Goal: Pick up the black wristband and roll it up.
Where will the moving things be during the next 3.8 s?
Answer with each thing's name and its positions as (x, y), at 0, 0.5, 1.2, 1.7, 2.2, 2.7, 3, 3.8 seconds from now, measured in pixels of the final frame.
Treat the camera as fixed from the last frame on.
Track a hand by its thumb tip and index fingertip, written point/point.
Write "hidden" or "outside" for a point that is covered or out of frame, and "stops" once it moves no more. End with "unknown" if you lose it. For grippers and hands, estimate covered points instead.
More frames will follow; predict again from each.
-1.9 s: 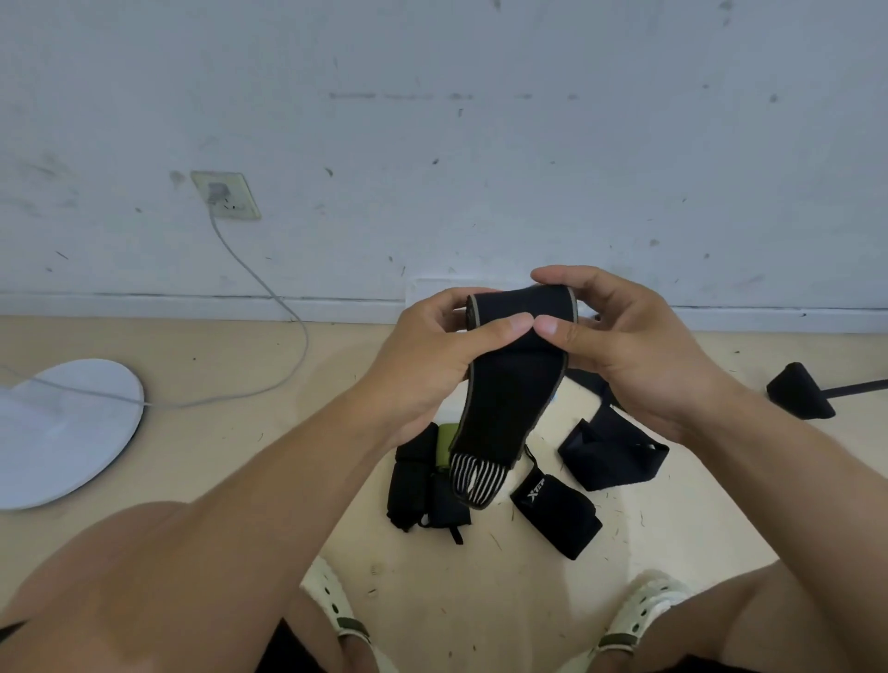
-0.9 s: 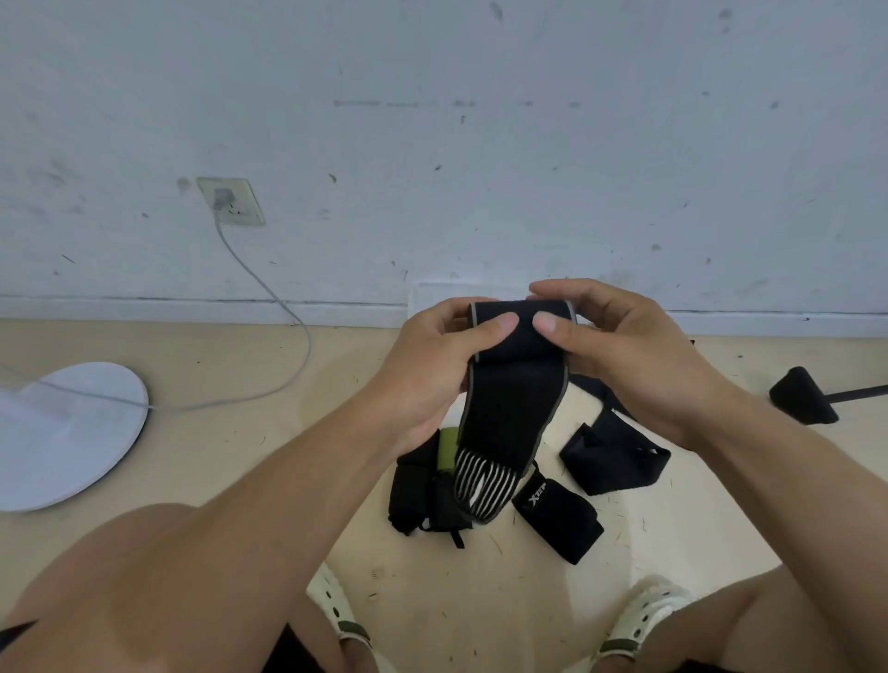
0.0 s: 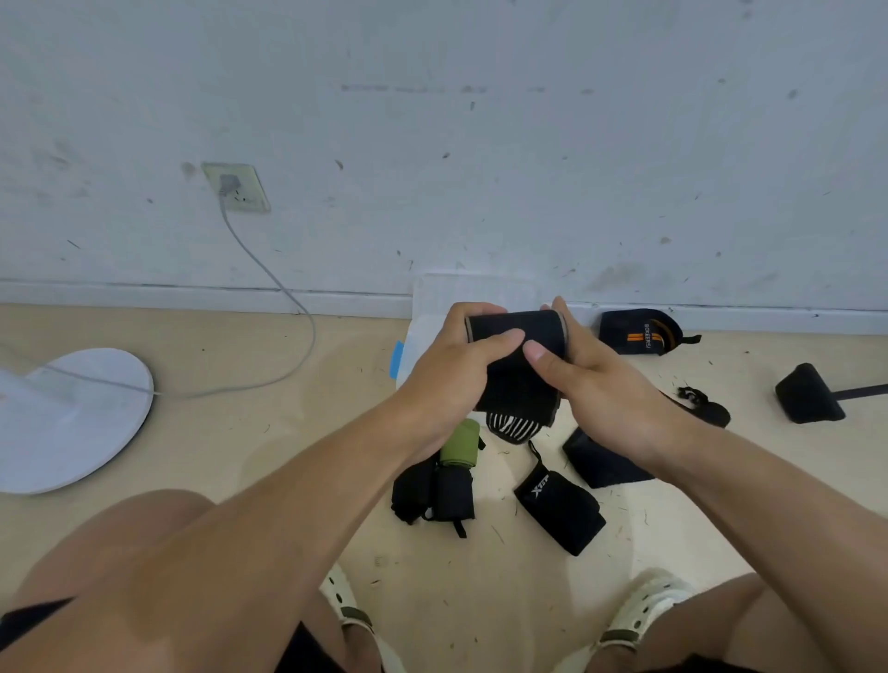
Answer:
black wristband with grey trim and striped end: (518, 364) (528, 388) (527, 378) (526, 374) (522, 362) (516, 349) (516, 347) (517, 338)
left hand: (514, 332)/(510, 315) (518, 313)/(515, 309) (516, 304)/(515, 313) (515, 307)/(508, 305) (514, 311)/(504, 302) (512, 304)/(505, 304) (518, 317)/(505, 301) (517, 320)/(501, 294)
right hand: (519, 335)/(540, 287) (527, 359)/(533, 296) (525, 356)/(527, 307) (536, 339)/(533, 296) (546, 309)/(528, 304) (540, 339)/(534, 300) (537, 317)/(526, 318) (535, 324)/(520, 311)

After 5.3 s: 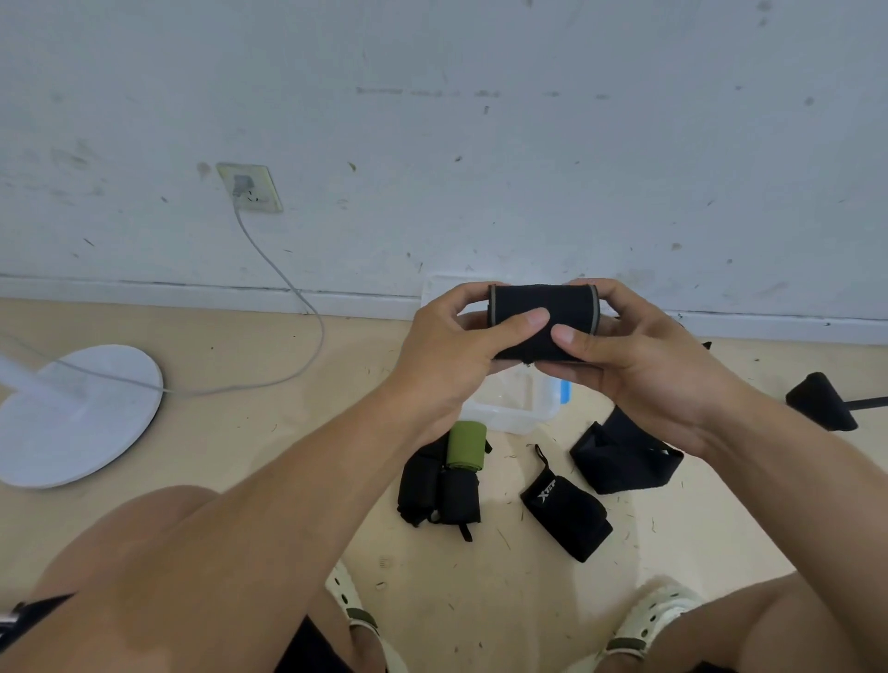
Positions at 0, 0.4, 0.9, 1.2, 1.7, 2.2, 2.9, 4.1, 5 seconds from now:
black wristband with grey trim and striped end: (544, 319) (545, 337) (521, 330) (511, 353) (532, 483) (544, 503) (538, 508) (496, 443) (506, 447)
black XTEP wristband: (568, 513) (568, 513) (568, 513) (568, 513) (568, 513) (568, 513) (568, 513) (568, 513) (548, 518)
left hand: (541, 315)/(519, 295) (543, 334)/(520, 305) (515, 314)/(493, 319) (504, 333)/(485, 340) (545, 525)/(535, 390) (551, 523)/(523, 445) (501, 550)/(474, 466) (440, 509)/(446, 459) (482, 512)/(486, 475)
right hand: (557, 335)/(553, 302) (562, 318)/(546, 319) (533, 326)/(524, 320) (514, 337)/(504, 347) (502, 434)/(489, 421) (493, 461)/(502, 463) (516, 515)/(533, 497) (491, 444)/(513, 445) (543, 543)/(572, 516)

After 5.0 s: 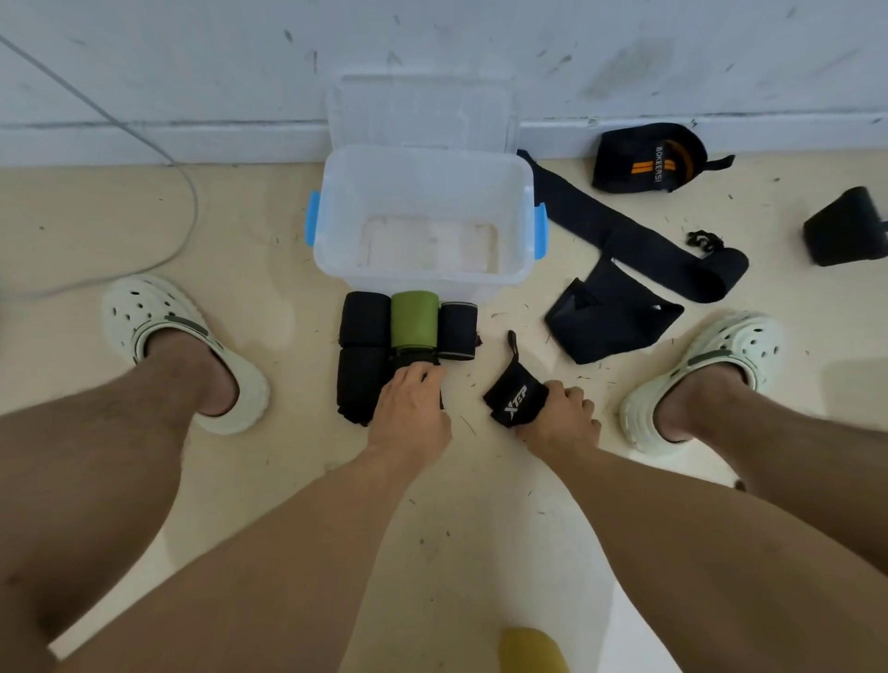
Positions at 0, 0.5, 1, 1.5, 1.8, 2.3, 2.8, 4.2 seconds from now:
black XTEP wristband: (519, 398) (516, 394) (621, 461) (605, 427) (594, 444) (624, 460) (624, 515) (561, 423)
left hand: (438, 406)/(441, 361) (462, 368)/(465, 374) (564, 355)/(545, 353) (578, 438)/(571, 328) (578, 361)/(571, 323) (602, 378)/(621, 370) (562, 393)/(603, 393) (564, 365)/(549, 311)
right hand: (514, 426)/(546, 392) (520, 385)/(531, 378) (625, 452)/(653, 441) (631, 406)/(654, 412) (602, 440)/(645, 460) (639, 427)/(687, 363) (637, 442)/(664, 458) (632, 374)/(634, 336)

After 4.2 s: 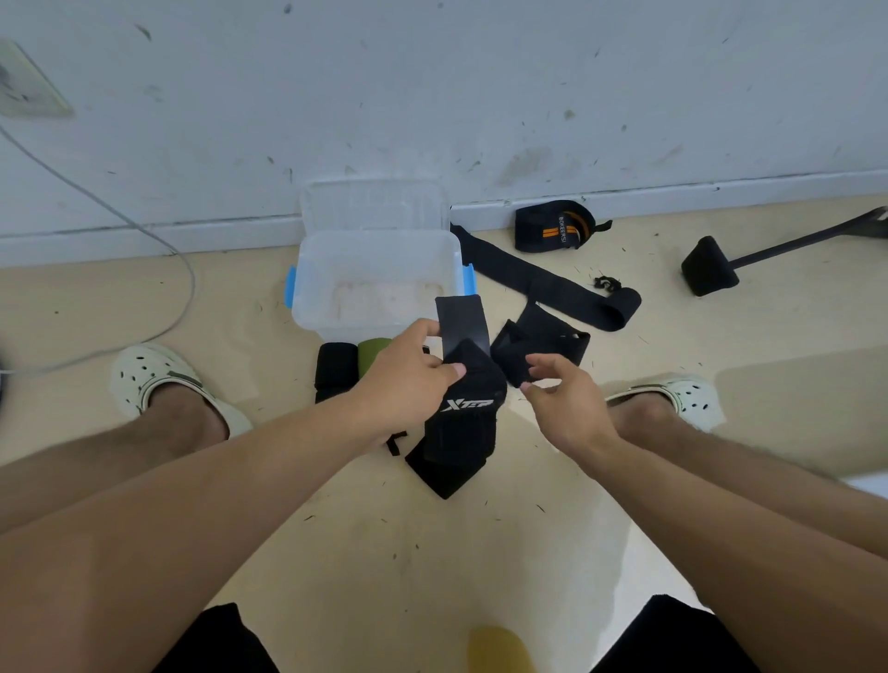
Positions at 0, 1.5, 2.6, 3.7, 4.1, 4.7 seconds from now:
black XTEP wristband: (463, 402) (392, 363) (362, 292) (376, 279) (386, 291) (399, 274)
black XTEP wristband: (538, 343) (554, 340) (445, 294) (459, 248) (419, 275) (495, 249)
left hand: (462, 363)/(454, 332) (368, 310)/(377, 280) (399, 228)/(399, 216) (358, 240)/(370, 230) (411, 255)/(433, 241) (385, 224)/(406, 220)
right hand: (530, 377)/(531, 351) (569, 292)/(560, 272) (470, 280)/(459, 179) (509, 231)/(510, 146) (396, 322)/(416, 193) (506, 215)/(501, 170)

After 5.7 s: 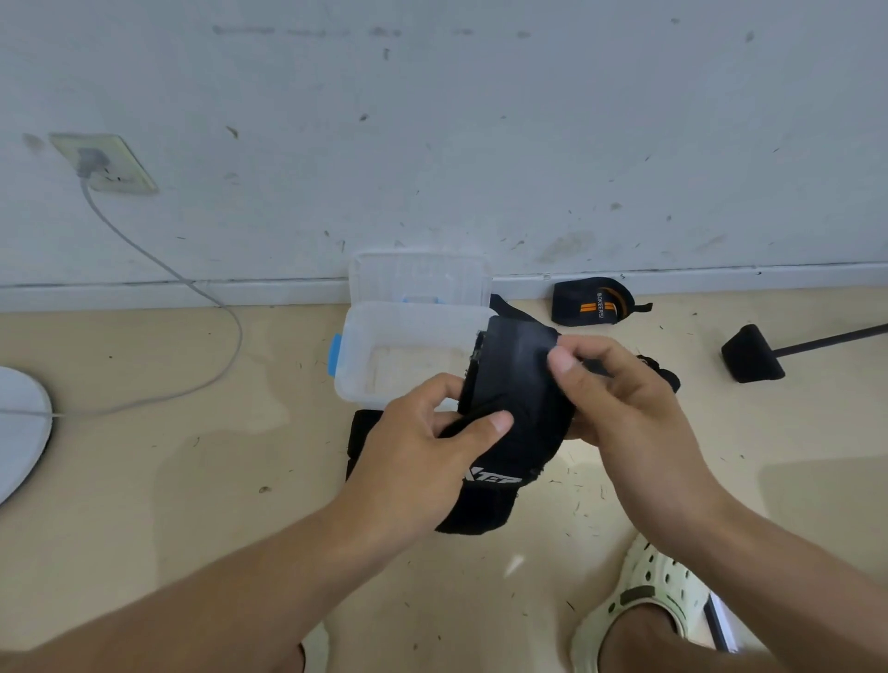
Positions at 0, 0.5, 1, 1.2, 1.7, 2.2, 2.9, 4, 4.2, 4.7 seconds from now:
black XTEP wristband: (493, 461) (484, 461) (487, 477) (517, 455) (555, 537) (567, 533) (546, 559) (557, 533) (550, 537) (529, 525)
black XTEP wristband: (524, 364) (516, 368) (509, 366) (480, 386) (483, 392) (481, 381) (474, 405) (463, 411) (499, 422) (464, 434)
left hand: (507, 411)/(503, 408) (502, 410)/(498, 406) (477, 371)/(493, 404) (453, 349)/(457, 392) (452, 335)/(469, 350) (490, 367)/(483, 331) (469, 374)/(451, 311) (468, 352)/(471, 353) (503, 437)/(488, 380) (439, 373)/(388, 307)
right hand: (563, 354)/(542, 343) (529, 386)/(522, 344) (539, 388)/(519, 389) (562, 373)/(538, 397) (512, 377)/(516, 417) (528, 367)/(508, 381) (508, 385)/(516, 438) (507, 388)/(499, 403) (535, 366)/(513, 384) (510, 396)/(486, 381)

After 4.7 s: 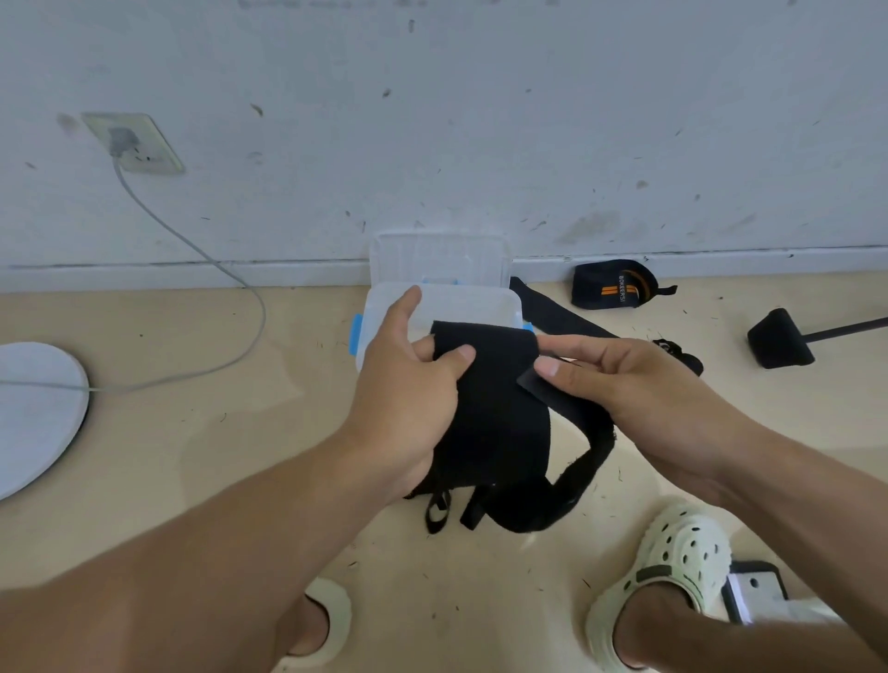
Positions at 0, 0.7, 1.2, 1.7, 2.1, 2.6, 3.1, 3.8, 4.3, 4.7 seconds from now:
black XTEP wristband: (555, 493) (577, 483) (546, 439) (510, 449) (511, 435) (506, 441) (504, 447) (464, 495) (468, 491) (499, 492)
black XTEP wristband: (490, 405) (501, 388) (445, 391) (481, 315) (459, 316) (477, 307) (490, 315) (544, 445) (636, 398) (540, 360)
left hand: (466, 345)/(415, 280) (511, 335)/(486, 339) (426, 316)/(416, 324) (483, 359)/(489, 304) (464, 334)/(471, 283) (501, 366)/(495, 290) (508, 375)/(491, 292) (535, 351)/(524, 405) (531, 300)/(528, 333) (524, 337)/(530, 309)
right hand: (538, 368)/(513, 353) (520, 334)/(535, 359) (530, 331)/(533, 347) (522, 356)/(511, 358) (529, 359)/(508, 352) (523, 360)/(524, 349) (525, 359)/(531, 388) (562, 328)/(531, 407) (634, 305)/(645, 301) (585, 329)/(554, 256)

